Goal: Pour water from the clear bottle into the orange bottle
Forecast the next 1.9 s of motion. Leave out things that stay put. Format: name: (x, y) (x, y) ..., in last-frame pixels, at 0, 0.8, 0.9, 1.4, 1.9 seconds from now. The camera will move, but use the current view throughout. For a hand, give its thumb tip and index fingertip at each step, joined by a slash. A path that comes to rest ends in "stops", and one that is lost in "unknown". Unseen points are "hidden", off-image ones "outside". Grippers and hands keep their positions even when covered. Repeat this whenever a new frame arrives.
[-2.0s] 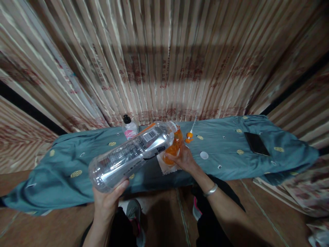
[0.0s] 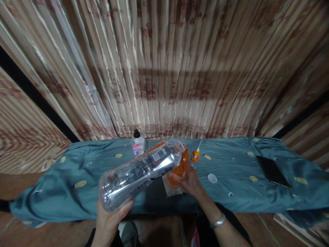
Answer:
left hand: (130, 196)/(114, 173) (132, 195)/(116, 174) (131, 196)/(115, 174) (130, 196)/(116, 176) (132, 196)/(118, 179)

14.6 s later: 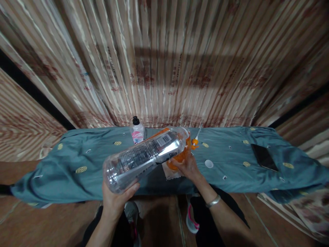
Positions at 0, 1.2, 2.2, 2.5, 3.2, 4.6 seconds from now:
left hand: (137, 180)/(121, 168) (141, 179)/(121, 160) (140, 180)/(119, 160) (138, 181)/(118, 163) (139, 181)/(119, 161) (140, 180)/(118, 159)

